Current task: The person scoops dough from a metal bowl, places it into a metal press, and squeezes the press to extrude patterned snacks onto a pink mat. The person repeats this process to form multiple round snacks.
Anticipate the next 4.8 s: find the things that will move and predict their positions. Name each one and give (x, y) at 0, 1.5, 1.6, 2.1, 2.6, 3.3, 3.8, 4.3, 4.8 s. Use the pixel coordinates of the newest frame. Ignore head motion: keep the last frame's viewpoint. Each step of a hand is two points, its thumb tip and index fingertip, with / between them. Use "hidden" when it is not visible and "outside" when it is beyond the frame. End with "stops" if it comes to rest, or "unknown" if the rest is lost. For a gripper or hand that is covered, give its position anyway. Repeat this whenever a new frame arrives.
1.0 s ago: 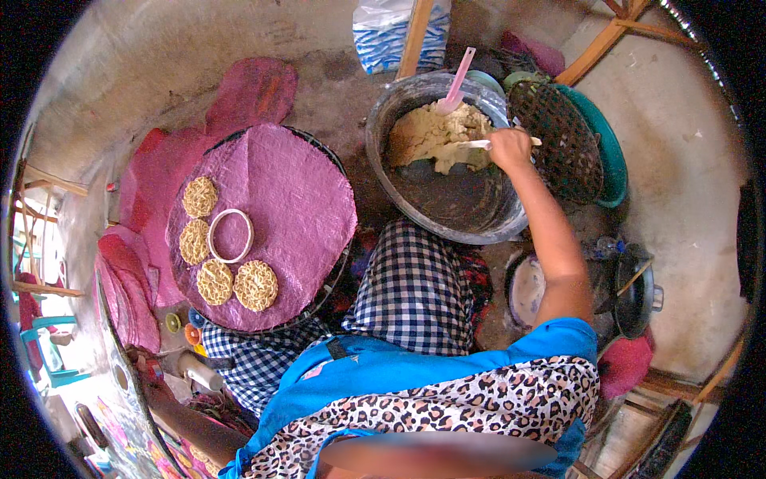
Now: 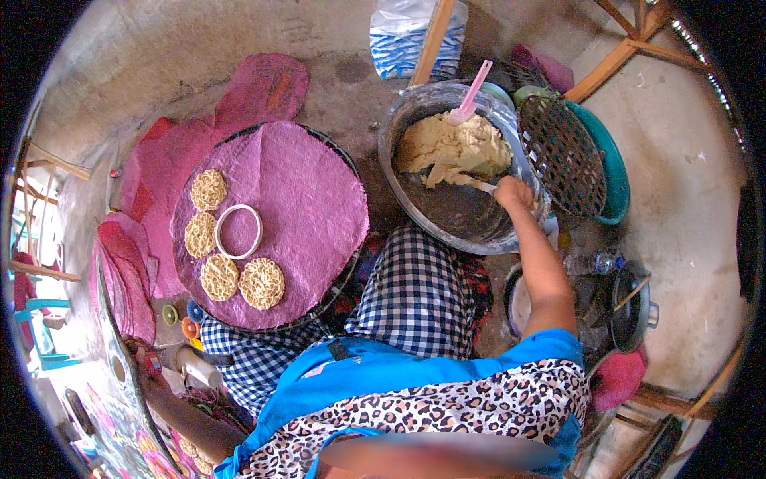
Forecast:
metal dough press with plunger: (122, 374) (126, 345) (126, 336) (159, 326) (184, 300) (160, 304) (178, 297) (162, 289) (152, 293)
flat wooden spatula: (476, 183) (479, 137) (480, 127) (213, 365) outside (155, 473) outside (181, 407) (207, 375)
left hand: (138, 350)/(126, 336) (138, 336)/(128, 321) (138, 326)/(127, 310) (185, 302)/(167, 254) (183, 294)/(164, 278) (143, 293)/(142, 273) (153, 289)/(150, 268) (144, 273)/(143, 254) (165, 276)/(155, 255)
right hand: (497, 193)/(504, 190) (486, 151)/(486, 151) (493, 148)/(490, 147) (342, 256)/(311, 244) (248, 361)/(225, 332) (242, 332)/(234, 308) (229, 351)/(225, 331) (259, 309)/(236, 286) (285, 283)/(270, 260)

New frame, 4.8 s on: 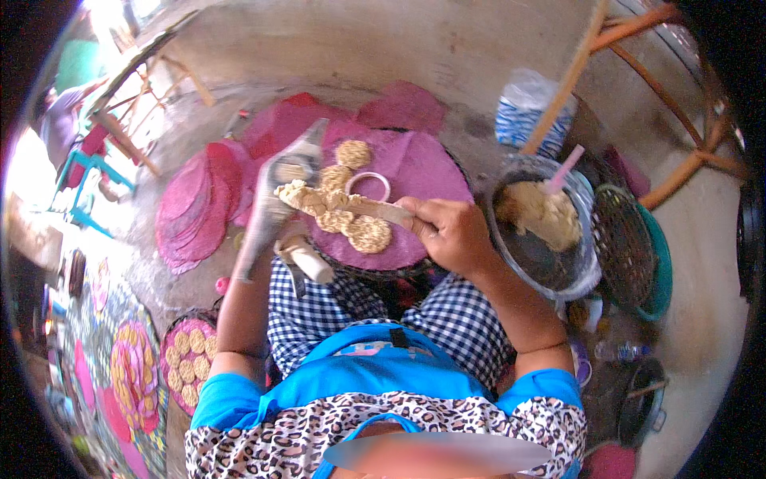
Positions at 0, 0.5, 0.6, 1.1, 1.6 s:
metal dough press with plunger: (283, 189) (181, 219) (189, 226) (204, 245) (197, 259)
flat wooden spatula: (371, 208) (561, 210) (557, 214) (543, 220) (543, 220)
left hand: (304, 182)/(303, 165) (202, 223)/(201, 211) (212, 228)/(208, 217) (229, 241)/(217, 224) (218, 258)/(208, 238)
right hand: (416, 218)/(412, 199) (563, 219)/(565, 221) (553, 216)/(555, 218) (350, 237)/(360, 220) (353, 225)/(359, 216)

